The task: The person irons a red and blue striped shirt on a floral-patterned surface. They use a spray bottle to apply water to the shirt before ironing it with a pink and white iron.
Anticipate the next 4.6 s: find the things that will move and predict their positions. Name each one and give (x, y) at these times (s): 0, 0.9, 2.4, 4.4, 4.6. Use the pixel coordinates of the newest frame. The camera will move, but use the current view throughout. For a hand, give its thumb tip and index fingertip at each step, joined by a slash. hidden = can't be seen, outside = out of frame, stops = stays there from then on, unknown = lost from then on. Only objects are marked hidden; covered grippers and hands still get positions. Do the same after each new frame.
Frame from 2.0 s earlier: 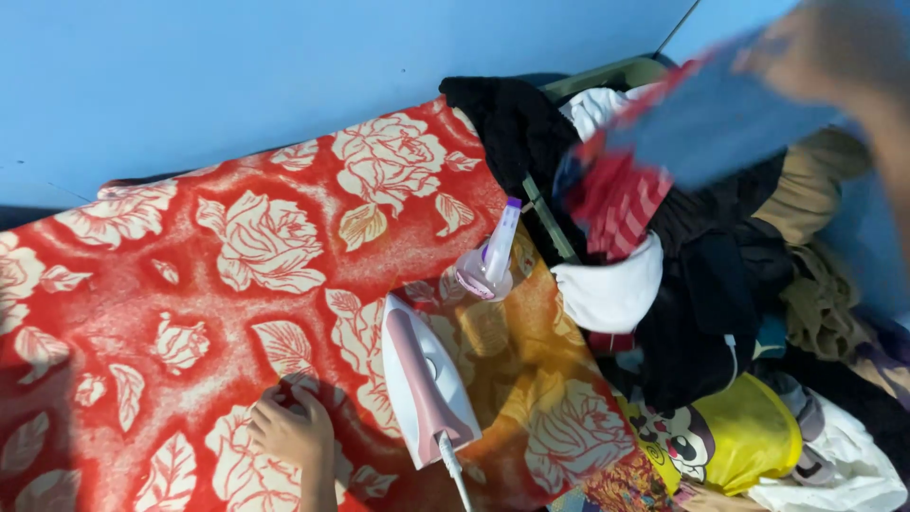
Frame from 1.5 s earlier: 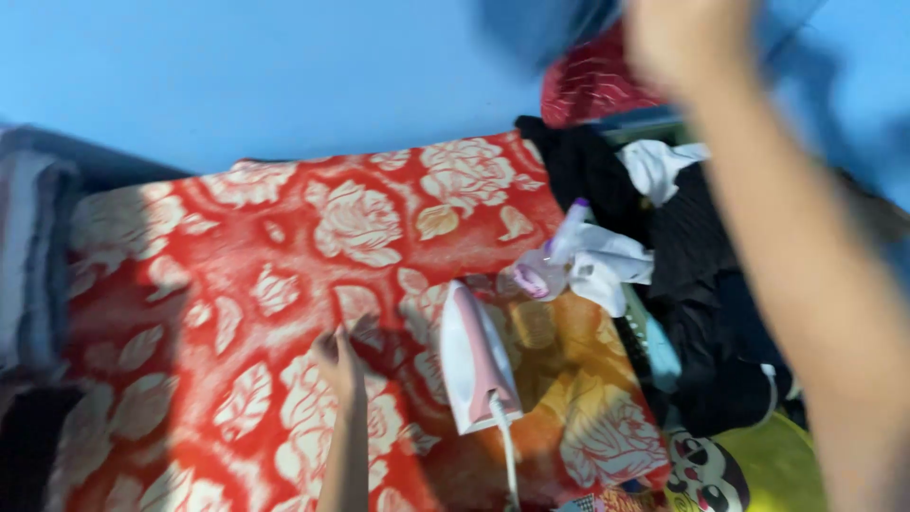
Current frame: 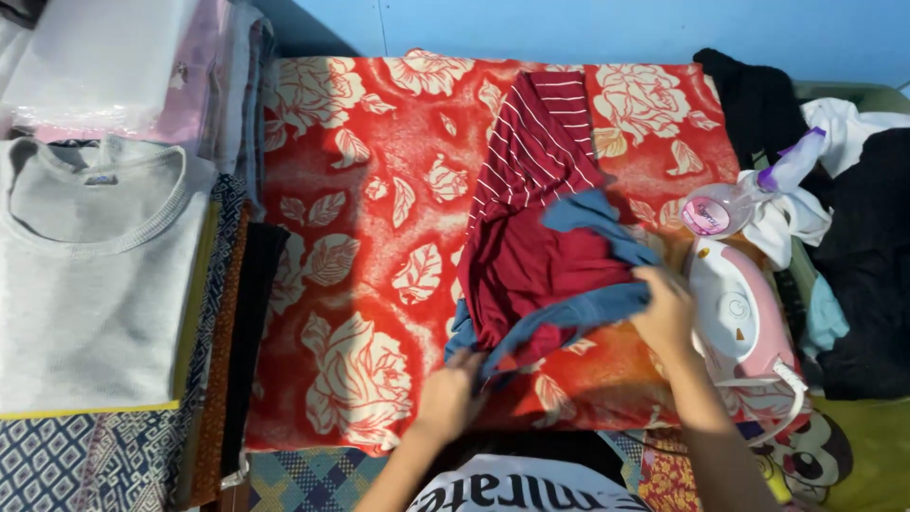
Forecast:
red striped shirt with blue sleeves: (540, 235) (572, 235) (511, 227) (499, 216) (478, 267)
left hand: (484, 392)/(490, 354) (232, 114)/(218, 79) (437, 300)/(425, 298) (132, 279)/(123, 285) (345, 345)/(339, 343)

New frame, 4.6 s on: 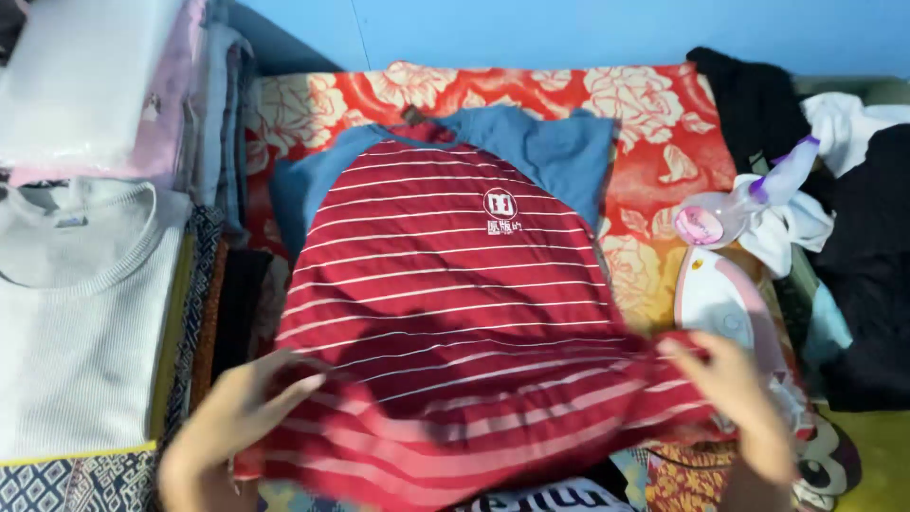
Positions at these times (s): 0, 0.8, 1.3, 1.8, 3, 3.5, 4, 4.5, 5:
red striped shirt with blue sleeves: (455, 292) (421, 346) (440, 346) (449, 327) (455, 344) (450, 348) (433, 352) (441, 350) (447, 342)
left hand: (315, 379)/(312, 375) (260, 462)/(258, 438) (422, 238)/(394, 222) (396, 209)/(382, 212) (321, 285)/(293, 286) (405, 241)/(389, 236) (548, 304)/(515, 238) (485, 268)/(466, 235) (422, 262)/(397, 232)
right hand: (671, 343)/(682, 360) (572, 376)/(582, 346) (547, 207)/(560, 203) (579, 216)/(588, 209) (592, 372)/(606, 360) (584, 223)/(600, 224) (577, 262)/(596, 245) (515, 255)/(513, 223) (569, 277)/(598, 250)

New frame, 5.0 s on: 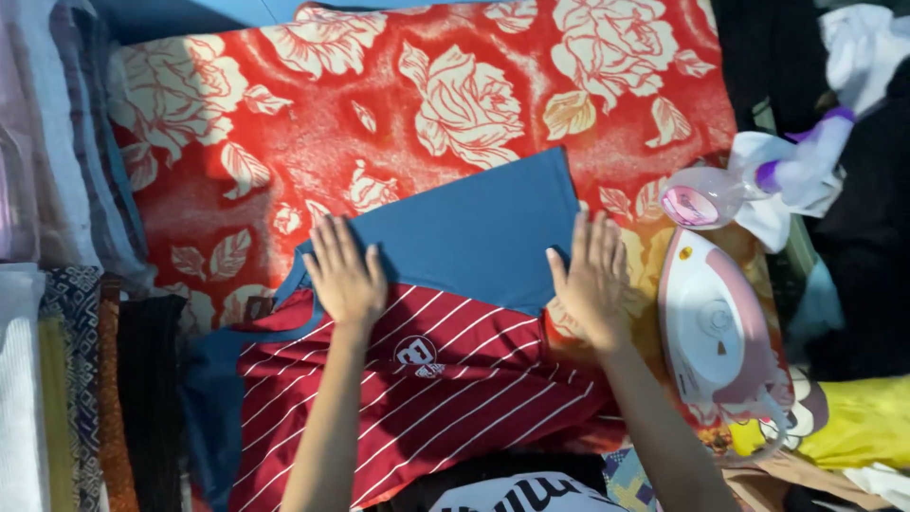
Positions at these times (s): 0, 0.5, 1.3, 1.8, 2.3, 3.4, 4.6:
clear spray bottle with purple nozzle: (746, 181) (762, 148) (666, 440) (633, 441) (739, 171) (716, 159) (716, 159)
pink and white iron: (714, 320) (714, 320) (714, 320) (714, 320) (714, 320) (478, 240) (365, 239)
left hand: (379, 252)/(344, 220) (361, 290)/(319, 263) (352, 287)/(316, 267) (347, 289)/(312, 270) (346, 286)/(308, 266) (360, 285)/(310, 273) (358, 284)/(322, 267)
right hand: (550, 254)/(582, 218) (745, 114)/(791, 93) (639, 349)/(638, 348) (615, 382)/(606, 357) (758, 143)/(810, 116) (450, 211)/(463, 192) (339, 225)/(339, 208)

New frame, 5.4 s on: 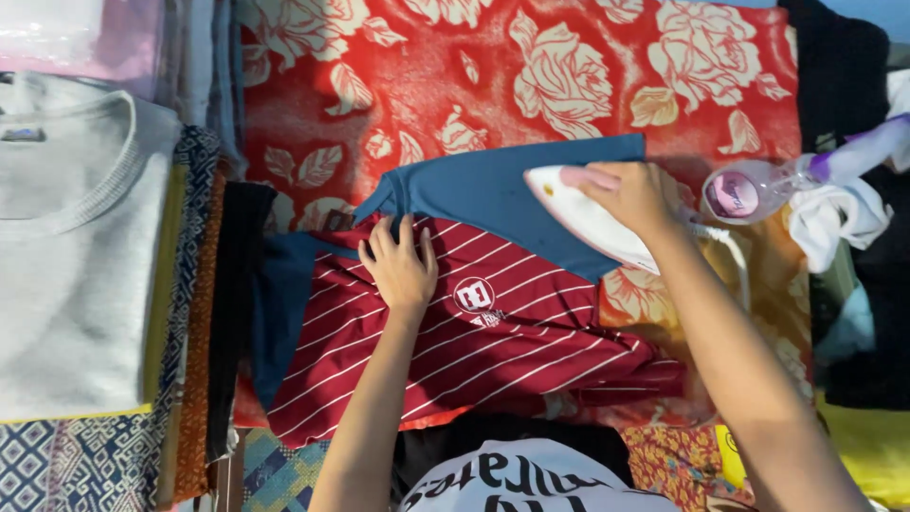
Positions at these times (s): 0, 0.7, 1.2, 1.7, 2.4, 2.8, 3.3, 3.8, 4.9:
pink and white iron: (600, 216) (615, 203) (618, 241) (614, 252) (529, 223) (485, 197) (495, 197) (502, 197) (563, 225)
left hand: (427, 231)/(409, 216) (598, 339)/(592, 322) (601, 342)/(589, 329) (461, 241)/(424, 205) (402, 226)/(382, 225) (397, 222)/(380, 220) (397, 222)/(387, 214) (399, 222)/(393, 214) (480, 228)/(463, 189)
right hand: (585, 195)/(588, 176) (584, 153)/(582, 130) (581, 208)/(574, 186) (580, 226)/(567, 201) (496, 203)/(484, 186) (458, 193)/(446, 177) (462, 183)/(452, 170) (461, 181)/(454, 165) (525, 186)/(521, 169)

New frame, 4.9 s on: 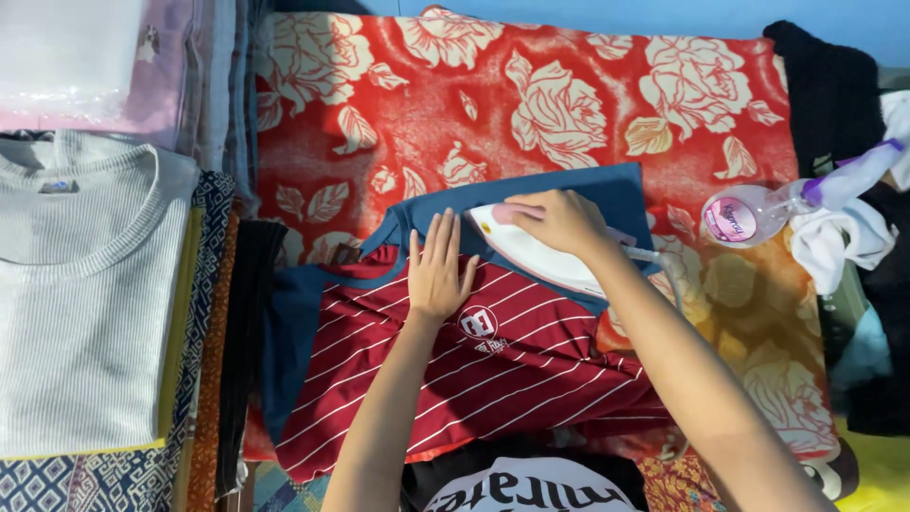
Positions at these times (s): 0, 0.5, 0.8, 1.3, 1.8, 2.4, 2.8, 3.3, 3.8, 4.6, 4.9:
pink and white iron: (547, 247) (590, 259) (592, 266) (575, 259) (554, 244) (508, 227) (484, 224) (519, 232) (559, 256) (477, 237) (567, 244)
left hand: (476, 253)/(458, 216) (507, 278)/(501, 226) (506, 275)/(493, 223) (503, 269)/(478, 216) (497, 261)/(462, 215) (473, 255)/(416, 221) (464, 252)/(412, 220) (404, 247)/(390, 232) (411, 243)/(393, 233) (419, 246)/(395, 234) (475, 253)/(443, 222)
right hand: (516, 211)/(513, 196) (568, 223)/(565, 206) (565, 245)/(558, 226) (553, 232)/(547, 215) (528, 212)/(524, 196) (472, 205)/(466, 189) (455, 205)/(446, 188) (486, 227)/(475, 209) (526, 251)/(515, 232) (438, 215)/(434, 200) (538, 220)/(536, 202)

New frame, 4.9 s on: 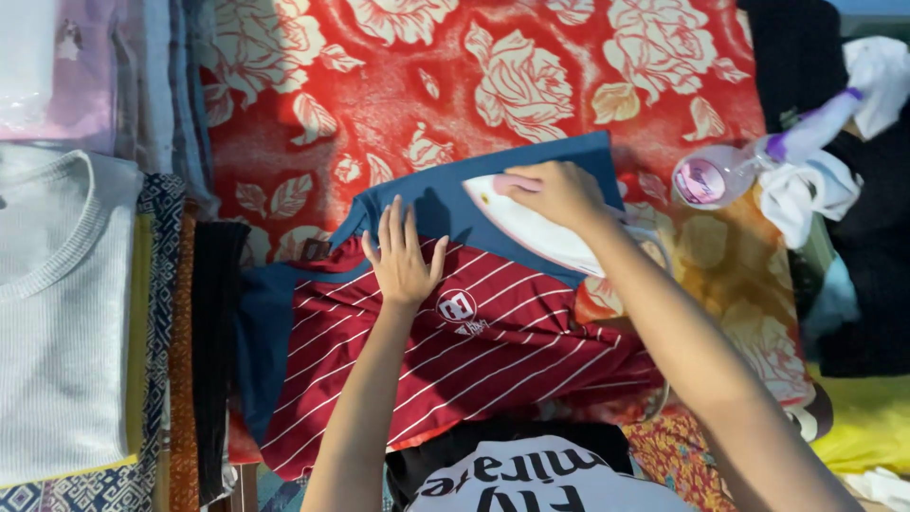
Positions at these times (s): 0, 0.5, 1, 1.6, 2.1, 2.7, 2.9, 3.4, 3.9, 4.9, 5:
pink and white iron: (540, 222) (579, 247) (584, 226) (579, 204) (550, 212) (537, 210) (536, 214) (527, 225) (534, 234) (540, 224) (538, 219)
left hand: (448, 239)/(412, 210) (472, 259)/(452, 208) (473, 259)/(453, 208) (470, 258)/(452, 208) (471, 258)/(451, 209) (471, 254)/(442, 204) stops
right hand: (509, 200)/(505, 181) (559, 221)/(553, 200) (570, 185)/(574, 160) (553, 174)/(559, 149) (522, 184)/(521, 157) (507, 190)/(502, 165) (506, 197)/(501, 174) (493, 202)/(492, 181) (500, 214)/(498, 196) (509, 203)/(508, 184) (508, 193)/(505, 173)

